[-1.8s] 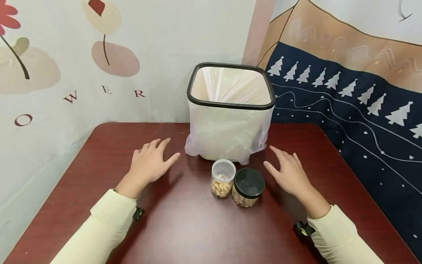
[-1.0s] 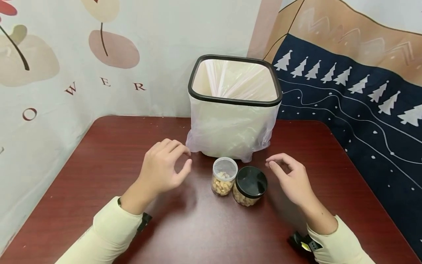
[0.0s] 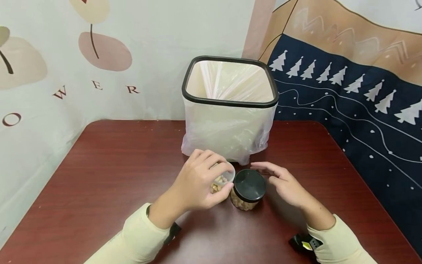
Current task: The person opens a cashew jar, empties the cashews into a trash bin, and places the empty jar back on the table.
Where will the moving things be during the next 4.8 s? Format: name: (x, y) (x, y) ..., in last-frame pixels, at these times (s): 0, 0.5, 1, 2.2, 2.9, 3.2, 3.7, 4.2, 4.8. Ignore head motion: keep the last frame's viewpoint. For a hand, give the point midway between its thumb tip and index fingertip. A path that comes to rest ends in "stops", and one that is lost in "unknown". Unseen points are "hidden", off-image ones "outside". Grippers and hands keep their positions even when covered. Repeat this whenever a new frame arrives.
wide clear cashew jar: (247, 197) (247, 197) (248, 196) (245, 205) (246, 211) (247, 212) (248, 212) (250, 220) (249, 220)
black jar lid: (250, 184) (250, 184) (251, 184) (244, 190) (238, 201) (237, 200) (238, 204) (241, 214) (239, 213)
left hand: (225, 178) (230, 182) (234, 186) (243, 195) (250, 207) (248, 205) (250, 212) (251, 226) (251, 224)
right hand: (253, 172) (248, 183) (243, 189) (238, 197) (234, 200) (234, 205) (231, 209) (238, 222) (236, 221)

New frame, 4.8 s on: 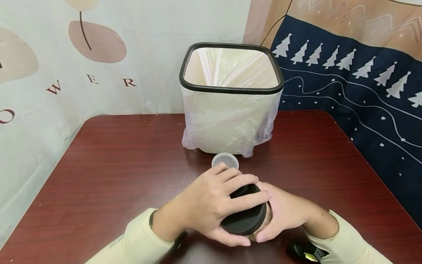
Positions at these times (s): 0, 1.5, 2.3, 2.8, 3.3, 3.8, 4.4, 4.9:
wide clear cashew jar: (254, 216) (252, 208) (254, 211) (255, 215) (255, 211) (254, 211) (252, 209) (251, 206)
black jar lid: (243, 209) (240, 200) (242, 204) (243, 208) (241, 204) (241, 204) (239, 202) (239, 199)
left hand: (256, 220) (248, 207) (251, 213) (254, 221) (250, 213) (249, 212) (248, 210) (247, 208)
right hand: (240, 217) (231, 207) (236, 213) (240, 218) (236, 215) (234, 214) (233, 212) (232, 207)

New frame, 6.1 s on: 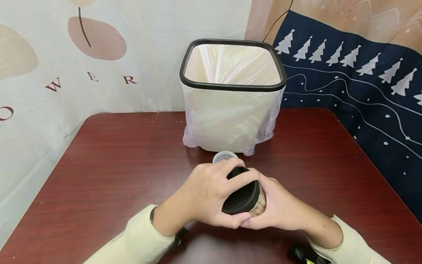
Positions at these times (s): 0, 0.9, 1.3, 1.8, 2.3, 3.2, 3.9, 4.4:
wide clear cashew jar: (253, 198) (255, 209) (253, 208) (253, 208) (253, 207) (253, 200) (252, 192) (254, 198)
black jar lid: (240, 191) (243, 201) (241, 201) (241, 200) (241, 200) (240, 193) (240, 185) (241, 191)
left hand: (249, 196) (254, 212) (252, 210) (249, 208) (248, 207) (249, 197) (248, 186) (252, 198)
right hand: (234, 201) (235, 209) (233, 208) (232, 207) (232, 207) (232, 199) (235, 193) (233, 198)

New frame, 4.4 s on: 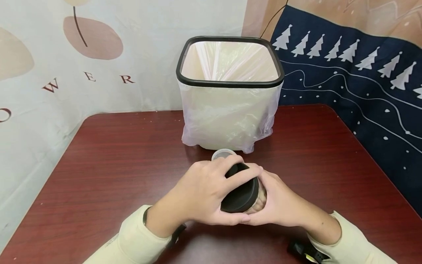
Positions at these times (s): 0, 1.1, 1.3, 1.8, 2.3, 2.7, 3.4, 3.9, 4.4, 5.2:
left hand: (251, 195) (250, 204) (250, 203) (249, 201) (248, 198) (248, 197) (248, 191) (247, 188) (247, 186) (247, 184)
right hand: (232, 196) (232, 205) (232, 204) (231, 201) (230, 199) (231, 199) (231, 196) (232, 193) (233, 191) (232, 189)

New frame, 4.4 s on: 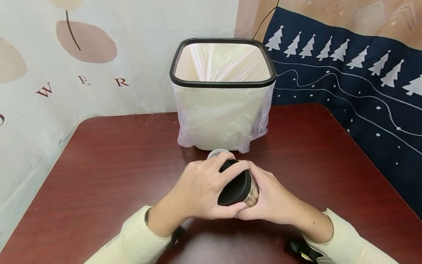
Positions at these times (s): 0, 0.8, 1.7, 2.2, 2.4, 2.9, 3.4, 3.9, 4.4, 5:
left hand: (241, 185) (241, 183) (241, 181) (242, 181) (242, 187) (244, 196) (242, 193) (242, 193) (241, 188) (241, 186)

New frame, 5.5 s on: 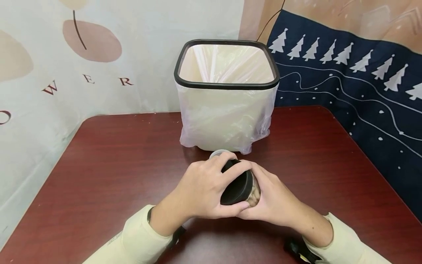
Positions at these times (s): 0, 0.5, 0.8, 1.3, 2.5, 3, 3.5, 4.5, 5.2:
wide clear cashew jar: (249, 189) (249, 187) (250, 187) (249, 184) (245, 175) (247, 175) (247, 174) stops
black jar lid: (235, 183) (234, 181) (234, 180) (232, 177) (196, 159) (187, 161) (184, 163) (177, 166) (171, 175)
left hand: (243, 185) (243, 181) (243, 181) (240, 177) (196, 157) (188, 161) (182, 165) (177, 162) (170, 173)
right hand: (229, 187) (231, 184) (231, 184) (231, 182) (234, 178) (235, 177) (235, 176) (236, 175) (237, 173)

